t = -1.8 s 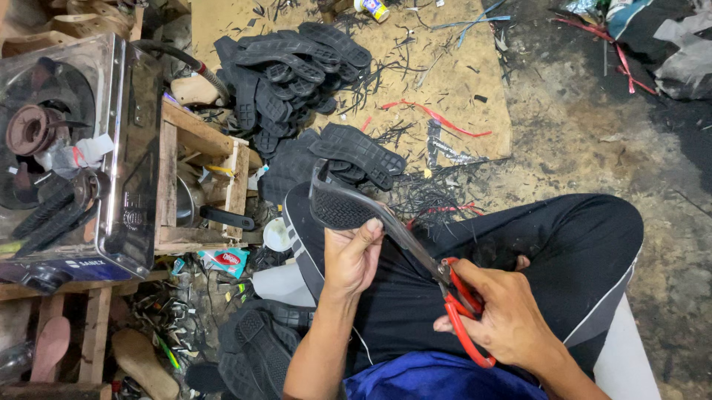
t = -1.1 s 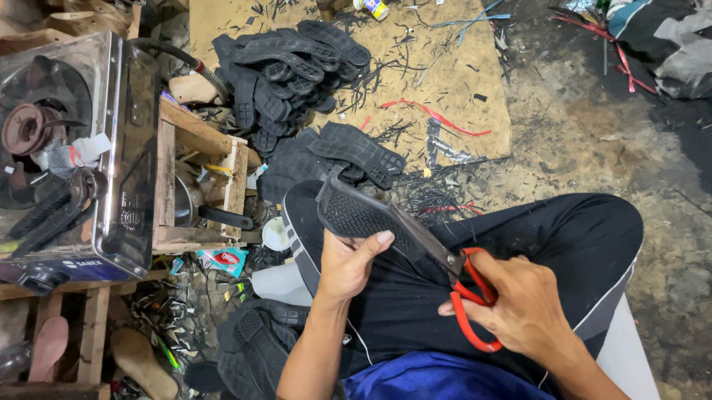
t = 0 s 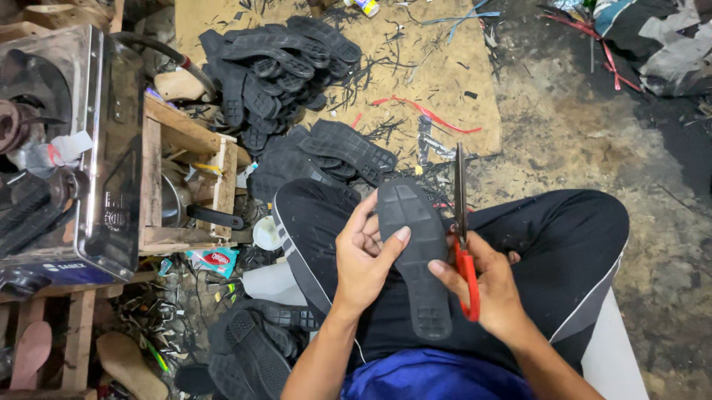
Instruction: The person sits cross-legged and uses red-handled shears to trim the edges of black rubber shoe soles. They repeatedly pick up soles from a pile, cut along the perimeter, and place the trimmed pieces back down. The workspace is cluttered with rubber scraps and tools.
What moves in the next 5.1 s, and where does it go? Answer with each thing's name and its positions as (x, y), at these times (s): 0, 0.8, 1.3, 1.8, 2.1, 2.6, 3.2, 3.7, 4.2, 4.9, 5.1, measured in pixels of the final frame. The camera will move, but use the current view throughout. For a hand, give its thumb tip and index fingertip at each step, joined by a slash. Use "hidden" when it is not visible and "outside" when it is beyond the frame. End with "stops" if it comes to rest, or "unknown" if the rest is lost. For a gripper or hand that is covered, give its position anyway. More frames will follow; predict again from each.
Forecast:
red-handled shears: (462, 247) (490, 245) (489, 250) (511, 233) (487, 249) (458, 252) (455, 252) (464, 247) (470, 238) (464, 239) (469, 234)
black rubber shoe sole: (416, 253) (388, 272) (386, 278) (365, 239) (315, 173) (320, 208) (342, 216) (352, 208) (374, 222) (367, 230) (343, 262)
left hand: (404, 233)/(385, 189) (388, 260)/(400, 212) (383, 267)/(401, 218) (351, 200)/(336, 175) (359, 211)/(333, 171) (377, 227)/(330, 180) (385, 232)/(355, 190) (399, 242)/(379, 201) (393, 227)/(373, 198) (364, 222)/(372, 208) (337, 251)/(344, 238)
right hand: (432, 265)/(442, 247) (490, 280)/(516, 242) (491, 282)/(521, 249) (499, 262)/(534, 242) (476, 277)/(495, 257) (455, 285)/(483, 249) (451, 287)/(482, 256) (463, 275)/(469, 250) (441, 272)/(451, 253) (446, 263)/(455, 258) (461, 255)/(470, 252)

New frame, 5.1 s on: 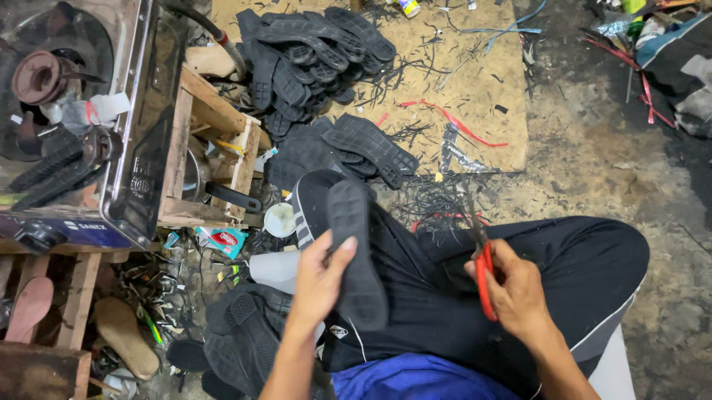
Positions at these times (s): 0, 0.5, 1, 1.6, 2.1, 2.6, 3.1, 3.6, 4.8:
red-handled shears: (482, 247) (530, 249) (581, 252) (561, 237) (539, 234) (497, 238) (497, 238) (494, 237) (518, 235)
black rubber shoe sole: (356, 258) (275, 344) hidden hidden hidden hidden hidden hidden hidden
black rubber shoe sole: (370, 146) (370, 146) (370, 146) (415, 111) (408, 137) (423, 179) (446, 182) (451, 189) (440, 226)
left hand: (350, 246)/(357, 234) (253, 305)/(240, 288) (429, 136)/(436, 126) (420, 107)/(415, 93) (399, 121)/(394, 118) (409, 180)/(406, 151) (426, 180)/(419, 148) (432, 187)/(427, 156) (433, 208)/(444, 176)
right hand: (471, 267)/(481, 265) (518, 258)/(516, 262) (578, 242)/(547, 244) (561, 220)/(529, 227) (526, 229)/(509, 228) (487, 275)/(521, 239) (483, 276)/(523, 244) (483, 270)/(520, 245) (504, 275)/(546, 245)

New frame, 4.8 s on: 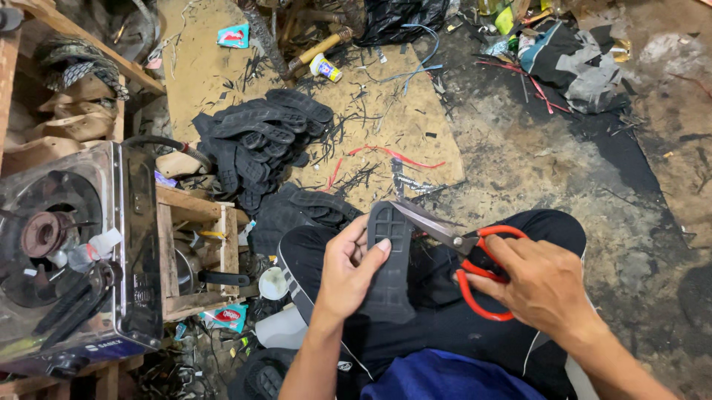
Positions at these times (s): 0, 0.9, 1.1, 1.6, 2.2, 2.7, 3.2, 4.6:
red-handled shears: (465, 243) (475, 247) (471, 247) (475, 251) (476, 264) (472, 267) (472, 259) (441, 253)
black rubber shoe sole: (388, 261) (378, 264) (383, 270) (378, 269) (365, 282) (361, 284) (365, 283) (339, 225)
left hand: (387, 243)/(390, 214) (380, 252)/(389, 216) (386, 261)/(398, 226) (380, 264)/(397, 232) (378, 276)/(396, 253) (377, 276)/(394, 264) (381, 264)/(386, 253) (388, 239)/(347, 210)
right hand: (465, 281)/(489, 246) (482, 282)/(500, 240) (477, 283)/(495, 241) (486, 283)/(501, 239) (497, 295)/(499, 256) (490, 297)/(495, 263) (493, 291)/(494, 254) (438, 292)/(464, 253)

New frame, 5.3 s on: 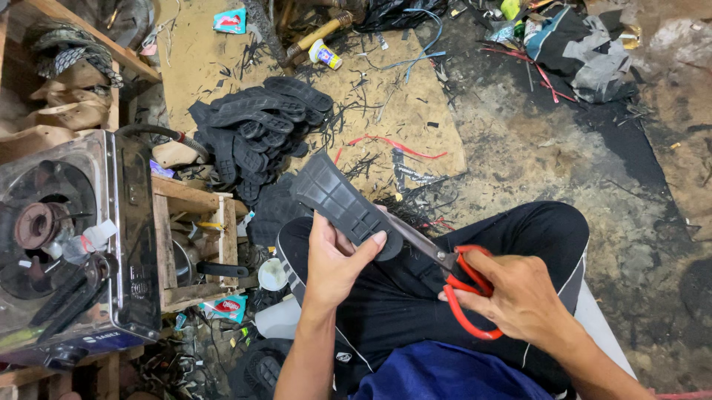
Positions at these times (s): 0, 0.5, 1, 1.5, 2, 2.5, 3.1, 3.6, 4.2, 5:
red-handled shears: (447, 261) (461, 223) (461, 241) (447, 245) (449, 249) (446, 245) (456, 243) (455, 240) (463, 249) (446, 262)
black rubber shoe sole: (343, 206) (387, 228) (351, 210) (368, 227) (362, 226) (376, 238) (379, 249) (386, 271) (373, 274) (387, 252)
left hand: (381, 237)/(356, 197) (389, 231)/(388, 209) (358, 214)/(329, 179) (383, 235)/(356, 200) (370, 233)/(349, 195) (385, 244)/(360, 189) (383, 254)/(376, 197) (391, 274)/(396, 223) (372, 278)/(392, 225) (390, 253)/(376, 200)
right hand: (452, 299)/(465, 260) (440, 260)/(443, 239) (446, 270)/(464, 263) (434, 286)/(468, 245) (445, 291)/(472, 254) (440, 288)/(470, 250) (453, 284)/(475, 244) (459, 286)/(475, 230) (475, 288)/(488, 244) (434, 290)/(452, 258)

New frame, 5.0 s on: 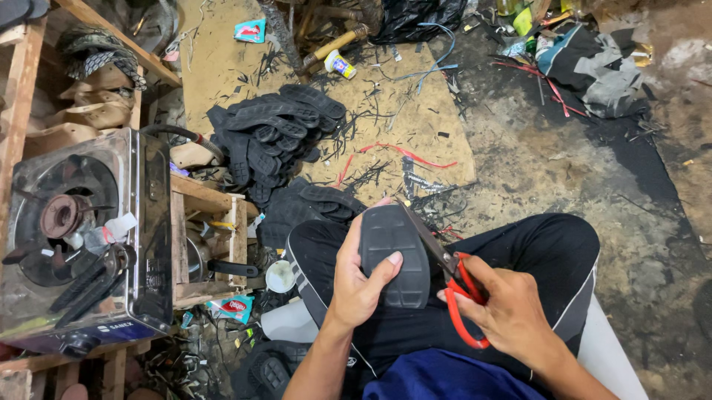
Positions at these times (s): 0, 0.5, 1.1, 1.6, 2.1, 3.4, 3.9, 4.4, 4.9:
red-handled shears: (453, 269) (458, 267) (461, 260) (468, 261) (482, 253) (445, 259) (444, 264) stops
black rubber shoe sole: (395, 256) (391, 253) (392, 264) (386, 264) (346, 170) (354, 226) stops
left hand: (398, 257)/(386, 204) (394, 253)/(382, 203) (394, 262)/(390, 209) (387, 261)/(393, 221) (355, 215)/(340, 187) (378, 233)/(344, 190) (378, 234)/(357, 199) (374, 232)/(365, 206) (376, 237)/(369, 224)
right hand: (441, 297)/(459, 265) (444, 297)/(467, 271) (459, 292)/(479, 263) (471, 295)/(485, 258) (474, 275)/(477, 268) (441, 295)/(469, 263) (440, 299)/(462, 260) (441, 303)/(464, 269) (446, 302)/(465, 264)

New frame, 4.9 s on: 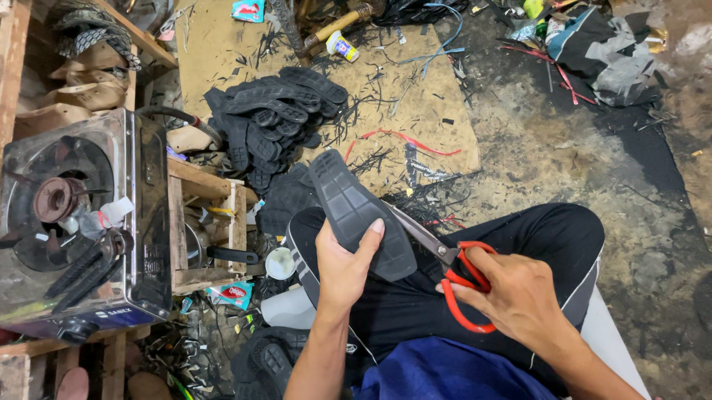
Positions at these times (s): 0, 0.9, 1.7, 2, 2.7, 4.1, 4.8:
red-handled shears: (448, 257) (451, 254) (450, 252) (459, 253) (481, 240) (455, 242) (476, 226)
black rubber shoe sole: (360, 217) (361, 201) (365, 208) (359, 208) (389, 222) (388, 223) (295, 338)
left hand: (379, 225)/(372, 211) (378, 221)/(367, 195) (380, 223)/(360, 199) (370, 221)/(352, 206) (381, 225)/(373, 202) (400, 238)/(368, 207) (280, 337)/(269, 323)
right hand: (448, 291)/(468, 253) (452, 290)/(470, 248) (449, 288)/(473, 255) (458, 288)/(479, 251) (469, 269)/(479, 257) (449, 280)/(474, 253) (470, 245)/(471, 238)

